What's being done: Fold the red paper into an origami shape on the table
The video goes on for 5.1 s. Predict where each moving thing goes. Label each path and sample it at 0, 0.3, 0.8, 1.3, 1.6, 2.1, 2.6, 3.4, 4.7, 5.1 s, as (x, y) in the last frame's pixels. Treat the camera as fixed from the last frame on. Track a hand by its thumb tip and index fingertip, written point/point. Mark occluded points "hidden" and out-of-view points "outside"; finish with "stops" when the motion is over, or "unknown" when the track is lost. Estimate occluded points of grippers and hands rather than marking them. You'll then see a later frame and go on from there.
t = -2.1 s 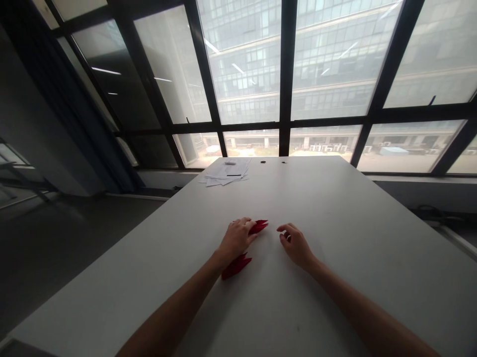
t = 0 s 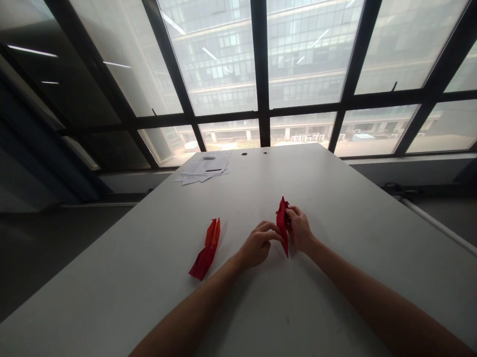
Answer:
red origami paper: (283, 224) (271, 233) (259, 217) (265, 221) (268, 225) (266, 223) (270, 223) (272, 229) (271, 224) (265, 219)
left hand: (270, 242)/(286, 242) (272, 222)/(271, 225) (253, 213)/(254, 215) (263, 219)/(265, 218) (268, 220)/(265, 221) (267, 220)/(267, 217) (266, 221)/(268, 218) (270, 221)/(266, 216) (269, 220)/(267, 215) (257, 213)/(257, 213)
right hand: (285, 209)/(286, 211) (273, 216)/(276, 219) (276, 220)/(273, 220) (269, 221)/(267, 222) (271, 218)/(270, 221) (269, 222)/(267, 221) (273, 216)/(272, 218) (272, 217)/(270, 217) (274, 215)/(276, 213) (277, 214)/(279, 212)

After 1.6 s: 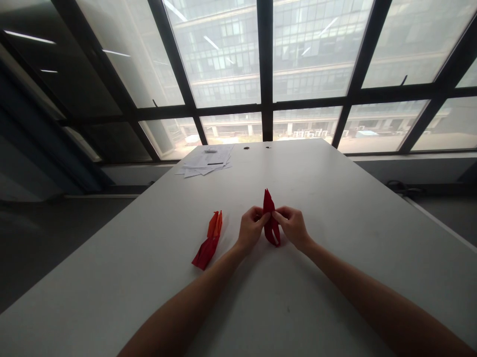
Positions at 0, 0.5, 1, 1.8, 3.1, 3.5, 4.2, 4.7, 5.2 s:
red origami paper: (271, 218) (269, 216) (273, 216) (274, 221) (273, 216) (268, 211) (269, 207) (269, 209) (277, 206)
left hand: (270, 213)/(267, 215) (269, 213)/(269, 211) (268, 214)/(269, 212) (271, 215)/(267, 210) (270, 213)/(268, 209) (258, 206)/(258, 206) (261, 214)/(257, 211) (256, 208)/(250, 195) (260, 207)/(253, 195)
right hand: (273, 211)/(271, 215) (271, 216)/(269, 215) (275, 210)/(273, 212) (274, 211)/(272, 210) (276, 209)/(278, 207) (279, 208)/(281, 206) (288, 199)/(284, 200) (291, 194)/(281, 206) (297, 192)/(299, 191)

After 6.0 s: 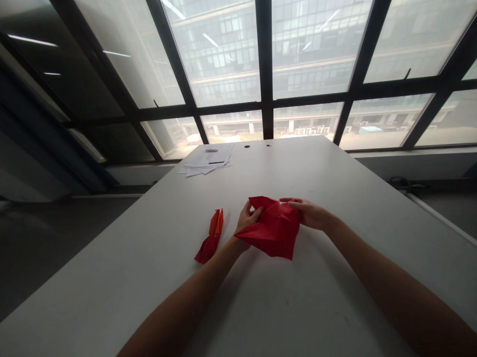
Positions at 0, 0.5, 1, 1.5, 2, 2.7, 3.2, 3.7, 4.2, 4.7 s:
red origami paper: (272, 228) (277, 197) (266, 244) (243, 226) (286, 213) stops
red origami paper: (207, 248) (207, 248) (207, 248) (223, 235) (239, 222) (262, 216) (274, 216) (276, 219) (270, 215) (269, 212)
left hand: (266, 205)/(264, 202) (244, 203)/(246, 197) (270, 257)/(270, 229) (227, 233)/(221, 214) (245, 211)/(243, 216) (256, 202)/(255, 206) (266, 207)/(264, 206) (272, 218)/(273, 206) (260, 205)/(262, 208) (266, 210)/(263, 210)
right hand: (289, 203)/(281, 200) (300, 187)/(300, 180) (298, 248)/(279, 255) (260, 232)/(255, 217) (255, 217)/(251, 213) (270, 219)/(268, 216) (277, 209)/(278, 213) (278, 208)/(281, 216) (279, 210)/(284, 217) (271, 214)/(272, 209)

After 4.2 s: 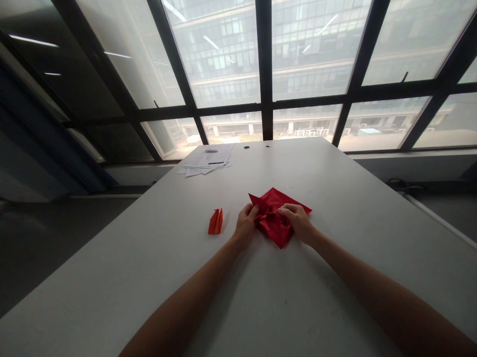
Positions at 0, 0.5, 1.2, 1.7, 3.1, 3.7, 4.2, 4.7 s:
red origami paper: (268, 214) (268, 212) (273, 216) (283, 213) (274, 210) (266, 211) (264, 219) (272, 219)
left hand: (259, 205)/(261, 208) (265, 210)/(262, 210) (270, 215)/(270, 212) (273, 212)/(273, 205) (268, 211)/(267, 211) (263, 209)/(257, 213) unknown
right hand: (278, 210)/(282, 217) (270, 214)/(271, 209) (277, 210)/(277, 208) (281, 212)/(282, 211) (277, 209)/(275, 209) (270, 223)/(267, 210) (276, 217)/(270, 210) (284, 205)/(282, 201)

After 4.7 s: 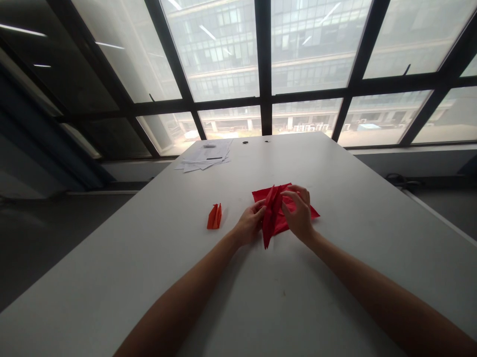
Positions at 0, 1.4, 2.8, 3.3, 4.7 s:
red origami paper: (271, 213) (270, 199) (270, 210) (269, 200) (276, 209)
left hand: (269, 207)/(272, 202) (264, 204)/(261, 199) (268, 208)/(266, 205) (257, 199)/(260, 200) (272, 209)/(269, 203)
right hand: (283, 200)/(281, 196) (280, 199)/(280, 201) (274, 208)/(273, 206) (281, 200)/(282, 205) (277, 206)/(278, 203)

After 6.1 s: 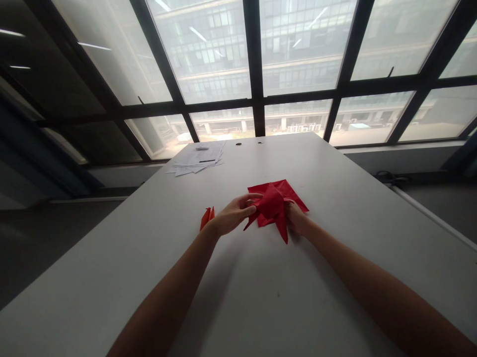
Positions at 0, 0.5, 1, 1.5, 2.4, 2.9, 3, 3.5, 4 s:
red origami paper: (284, 194) (284, 194) (284, 194) (284, 194) (284, 194) (284, 194) (284, 194) (282, 199) (272, 222)
red origami paper: (270, 208) (271, 202) (270, 202) (266, 200) (268, 200) (265, 220) (266, 221) (260, 221) (241, 234)
left hand: (259, 209)/(264, 197) (256, 210)/(259, 183) (256, 213)/(251, 178) (252, 210)/(255, 210) (261, 210)/(259, 215) (252, 211)/(251, 212) (251, 215)/(250, 209) (273, 227)/(271, 209) (264, 223)/(262, 207)
right hand: (276, 200)/(276, 206) (280, 198)/(282, 202) (276, 199)/(276, 200) (280, 199)/(282, 201) (284, 190)/(280, 195) (280, 198)/(283, 200) (280, 199)/(283, 201) (285, 192)/(283, 191) (277, 230)/(269, 218)

